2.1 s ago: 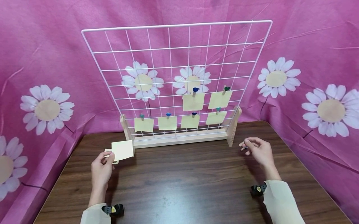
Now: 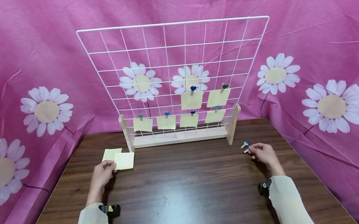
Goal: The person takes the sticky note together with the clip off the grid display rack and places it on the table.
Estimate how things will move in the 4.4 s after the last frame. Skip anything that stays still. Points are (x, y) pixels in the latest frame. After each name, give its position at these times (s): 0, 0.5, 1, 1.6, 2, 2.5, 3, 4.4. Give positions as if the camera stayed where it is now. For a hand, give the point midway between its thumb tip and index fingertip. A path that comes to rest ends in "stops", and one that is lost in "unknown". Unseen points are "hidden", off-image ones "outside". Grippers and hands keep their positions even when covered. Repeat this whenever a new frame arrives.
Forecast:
left hand: (117, 166) (115, 168) (114, 169) (115, 169) (115, 168) (114, 166) (118, 163) (135, 149)
right hand: (255, 150) (256, 151) (256, 151) (256, 151) (256, 151) (255, 148) (251, 142) (242, 129)

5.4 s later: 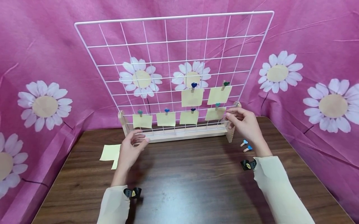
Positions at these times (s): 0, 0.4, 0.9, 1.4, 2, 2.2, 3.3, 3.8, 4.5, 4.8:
left hand: (148, 136) (155, 132) (164, 126) (173, 119) (180, 112) (182, 109) (188, 103) stops
right hand: (231, 113) (226, 108) (220, 101) (215, 95) (209, 90) (206, 88) (197, 82) stops

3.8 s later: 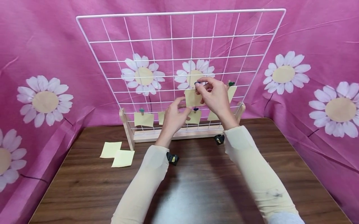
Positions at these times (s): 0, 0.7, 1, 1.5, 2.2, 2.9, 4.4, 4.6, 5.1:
yellow sticky note: (193, 98) (192, 99) (193, 99) (195, 100) (190, 102) (179, 106) (166, 114) (165, 116) (161, 121)
wooden clip with navy heart: (197, 86) (196, 86) (196, 86) (199, 84) (202, 86) (203, 92) (216, 107) (220, 108) (226, 112)
left hand: (192, 101) (192, 101) (191, 101) (190, 102) (184, 104) (172, 108) (159, 117) (158, 118) (154, 123)
right hand: (200, 82) (200, 83) (199, 83) (202, 80) (207, 81) (208, 89) (222, 105) (226, 107) (232, 110)

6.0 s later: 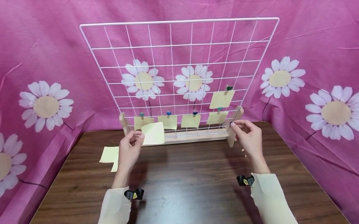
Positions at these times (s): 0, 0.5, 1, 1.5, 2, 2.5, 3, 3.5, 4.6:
yellow sticky note: (153, 134) (152, 138) (149, 142) (148, 146) (146, 149) (145, 153) (144, 156) (144, 158) (146, 159)
wooden clip with navy heart: (231, 125) (235, 130) (237, 133) (241, 139) (244, 142) (245, 146) (245, 149) stops
left hand: (146, 136) (143, 141) (141, 145) (140, 150) (138, 153) (136, 157) (136, 161) (135, 163) (136, 158)
right hand: (238, 124) (242, 129) (244, 133) (248, 139) (252, 143) (254, 147) (253, 151) (253, 151) (255, 141)

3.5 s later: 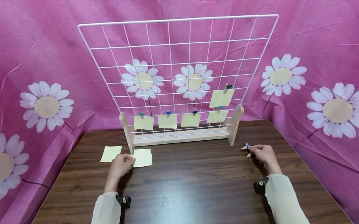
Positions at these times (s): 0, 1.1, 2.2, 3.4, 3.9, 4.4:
left hand: (135, 163) (136, 157) (156, 145) (176, 133) (186, 128) (194, 121)
right hand: (254, 150) (255, 140) (253, 127) (249, 110) (247, 102) (242, 95)

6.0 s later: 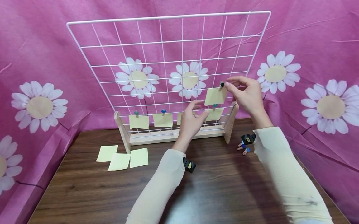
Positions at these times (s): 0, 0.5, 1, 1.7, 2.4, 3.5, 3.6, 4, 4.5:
yellow sticky note: (215, 96) (215, 96) (215, 96) (216, 97) (214, 98) (206, 100) (205, 100) (202, 100) (195, 105)
wooden clip with dark green heart: (222, 86) (222, 87) (222, 87) (222, 87) (221, 87) (221, 91) (221, 91) (222, 94) (222, 100)
left hand: (210, 105) (211, 103) (213, 102) (214, 104) (210, 103) (200, 105) (199, 105) (197, 106) (190, 111)
right hand: (230, 81) (225, 80) (225, 81) (226, 81) (227, 81) (227, 85) (227, 86) (229, 90) (230, 95)

